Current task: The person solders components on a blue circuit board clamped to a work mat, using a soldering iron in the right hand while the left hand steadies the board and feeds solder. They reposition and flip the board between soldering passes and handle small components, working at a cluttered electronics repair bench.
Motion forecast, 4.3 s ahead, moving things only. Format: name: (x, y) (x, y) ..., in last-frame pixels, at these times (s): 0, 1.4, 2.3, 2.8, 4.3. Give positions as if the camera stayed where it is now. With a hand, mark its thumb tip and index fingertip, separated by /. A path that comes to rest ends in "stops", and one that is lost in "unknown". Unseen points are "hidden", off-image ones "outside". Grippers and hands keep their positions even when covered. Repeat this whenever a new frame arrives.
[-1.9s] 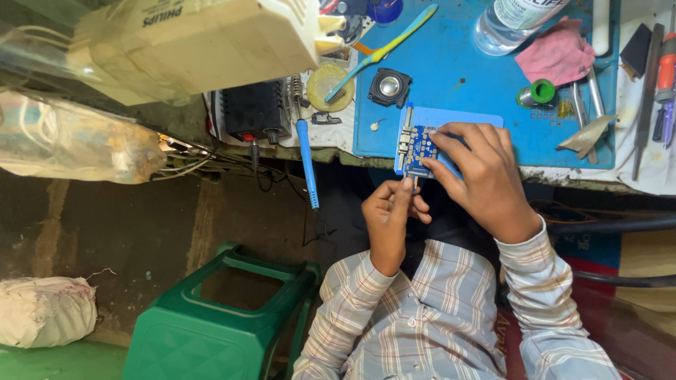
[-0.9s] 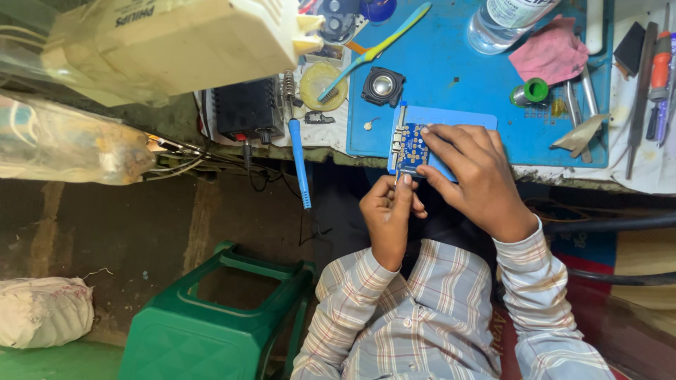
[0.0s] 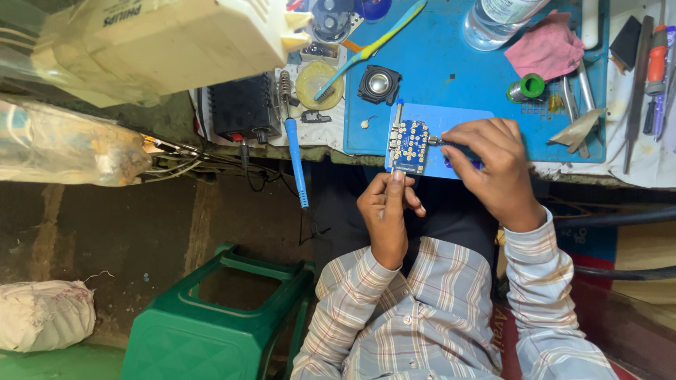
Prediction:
left hand: (397, 174)/(412, 183) (417, 193)/(396, 171) (452, 166)/(469, 185) stops
right hand: (445, 152)/(448, 139) (490, 151)/(487, 135) (476, 149)/(476, 137) (479, 146)/(471, 136) (460, 151)/(467, 144)

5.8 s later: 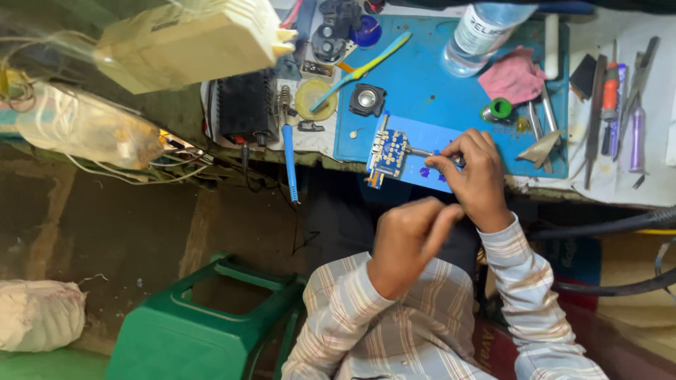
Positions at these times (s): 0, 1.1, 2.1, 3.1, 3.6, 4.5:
blue circuit board: (390, 152) hidden (401, 136) (379, 140) stops
light blue PCB holder with spring clamp: (419, 154) (427, 156) (417, 151) (394, 119) (397, 116) (413, 149)
left hand: (453, 213)/(439, 226) (419, 163)/(423, 144) (413, 146)/(398, 103) (436, 150)/(432, 144) (438, 142)/(432, 135) (385, 203)/(375, 195)
right hand: (427, 163)/(449, 159) (429, 158)/(448, 158) (416, 156)/(434, 151) (426, 152)/(436, 148) (423, 149)/(433, 136) (435, 163)/(443, 148)

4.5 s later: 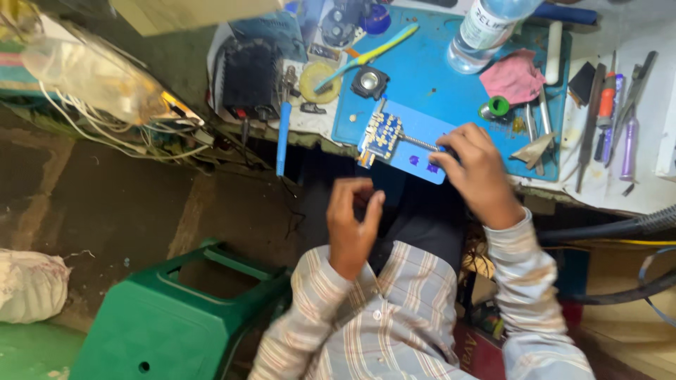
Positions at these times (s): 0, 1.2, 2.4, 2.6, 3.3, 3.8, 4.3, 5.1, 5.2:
blue circuit board: (381, 134) (441, 127) (445, 125) (445, 125) (446, 123) (443, 120) (476, 128) (469, 123) (470, 122)
light blue PCB holder with spring clamp: (411, 141) (437, 157) (440, 157) (441, 157) (441, 156) (436, 152) (455, 150) (448, 152) (449, 155)
left hand: (379, 192)/(370, 183) (419, 189)/(433, 198) (423, 188)/(438, 192) (424, 188)/(439, 191) (425, 182)/(439, 182) (422, 176)/(435, 188) (455, 127)/(496, 104) (441, 117)/(458, 96) (442, 126)/(451, 110)
right hand: (432, 157)/(440, 143) (437, 187)/(438, 178) (439, 176)/(443, 169) (438, 183)/(444, 178) (441, 185)/(447, 176) (438, 166)/(446, 167) (428, 162)/(440, 167) (469, 147)/(496, 123) (470, 142)/(493, 119)

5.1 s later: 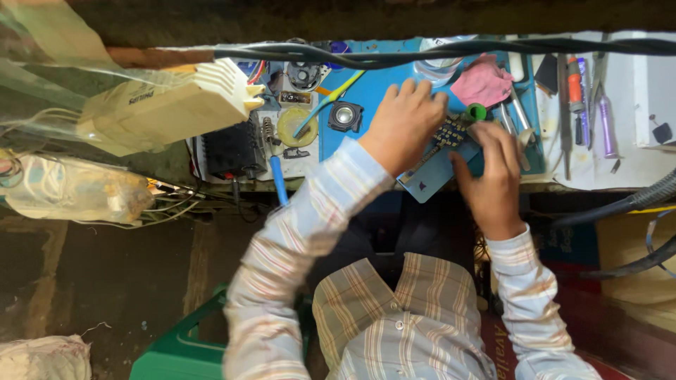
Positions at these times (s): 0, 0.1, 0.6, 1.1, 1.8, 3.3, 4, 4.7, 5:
blue circuit board: (449, 132) (450, 131) (451, 130) (450, 127) (457, 136) (436, 138) stops
light blue PCB holder with spring clamp: (435, 163) (437, 166) (443, 165) (440, 165) (439, 166) (423, 169) stops
left hand: (420, 130)/(432, 108) (423, 139)/(429, 123) (432, 145)/(439, 124) (435, 144)/(441, 131) (437, 140)/(468, 117) (418, 163)/(432, 130) (410, 188)/(436, 116) (419, 182)/(433, 116) (418, 177)/(432, 117)
right hand: (454, 155)/(474, 129) (455, 150)/(470, 125) (453, 155)/(464, 139) (456, 151)/(471, 131) (446, 159)/(476, 123) (420, 181)/(429, 183) (420, 184)/(433, 179) (429, 180)/(438, 178) (428, 177)/(438, 176)

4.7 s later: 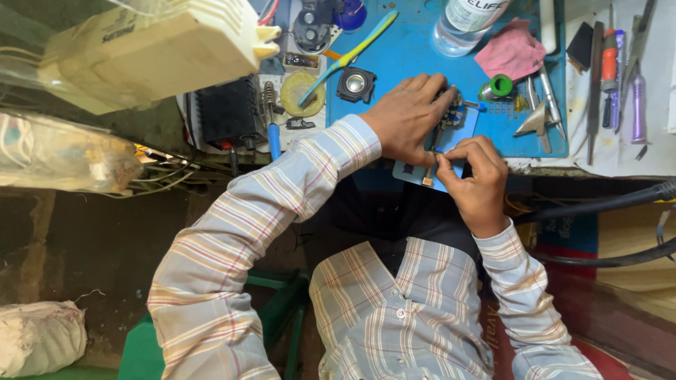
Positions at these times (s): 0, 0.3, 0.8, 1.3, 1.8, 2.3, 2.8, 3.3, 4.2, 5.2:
blue circuit board: (452, 113) (451, 110) (451, 109) (452, 114) (454, 106) (450, 106) (448, 105) (429, 118) (422, 129) (416, 125)
light blue PCB holder with spring clamp: (438, 146) (437, 144) (436, 150) (442, 151) (448, 145) (446, 147) (444, 135) (459, 135) (450, 129) (448, 128)
blue-handled soldering iron: (275, 141) (275, 141) (275, 141) (275, 141) (275, 141) (275, 141) (275, 141) (275, 141) (275, 141) (327, 190)
left hand: (429, 161)/(450, 89) (428, 156)/(449, 91) (435, 152)/(447, 98) (436, 152)/(447, 100) (444, 150)/(450, 93) (438, 145)/(448, 84) (428, 143)/(446, 81) (425, 149)/(408, 125) (400, 183)/(401, 185) (407, 179)/(409, 175)
right hand: (441, 158)/(451, 157) (440, 156)/(451, 155) (449, 151)/(445, 136) (473, 157)/(453, 141) (480, 158)/(454, 141) (457, 146)/(456, 140) (440, 172)/(465, 150) (488, 149)/(487, 139) (465, 130)/(464, 121) (344, 218)/(340, 201)

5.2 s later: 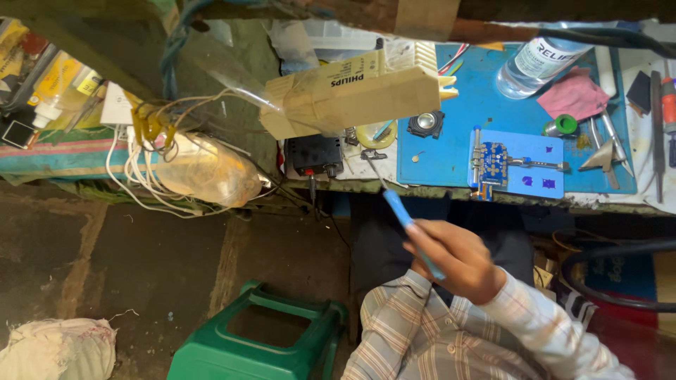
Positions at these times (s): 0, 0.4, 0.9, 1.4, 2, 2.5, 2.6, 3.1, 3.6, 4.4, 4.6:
blue-handled soldering iron: (404, 216) (588, 235) (641, 201) (635, 205) (619, 211) (611, 219) (606, 218) (441, 131) (424, 127) (635, 168) outside
left hand: (459, 211)/(460, 207) (489, 296)/(479, 265) (343, 232)/(340, 210) (301, 197)/(303, 162) (345, 202)/(337, 198) (332, 173)/(323, 176) (332, 173)/(323, 178) (454, 246)/(436, 247) (462, 257)/(451, 257) (429, 205)/(426, 194) (443, 151)/(441, 138)
right hand: (412, 245)/(414, 227) (628, 269)/(613, 257) (670, 262)/(635, 245) (663, 254)/(631, 243) (660, 247)/(632, 236) (651, 245)/(626, 237) (647, 244)/(622, 236) (459, 139)/(462, 125) (424, 131)/(428, 123) outside/(654, 187) outside

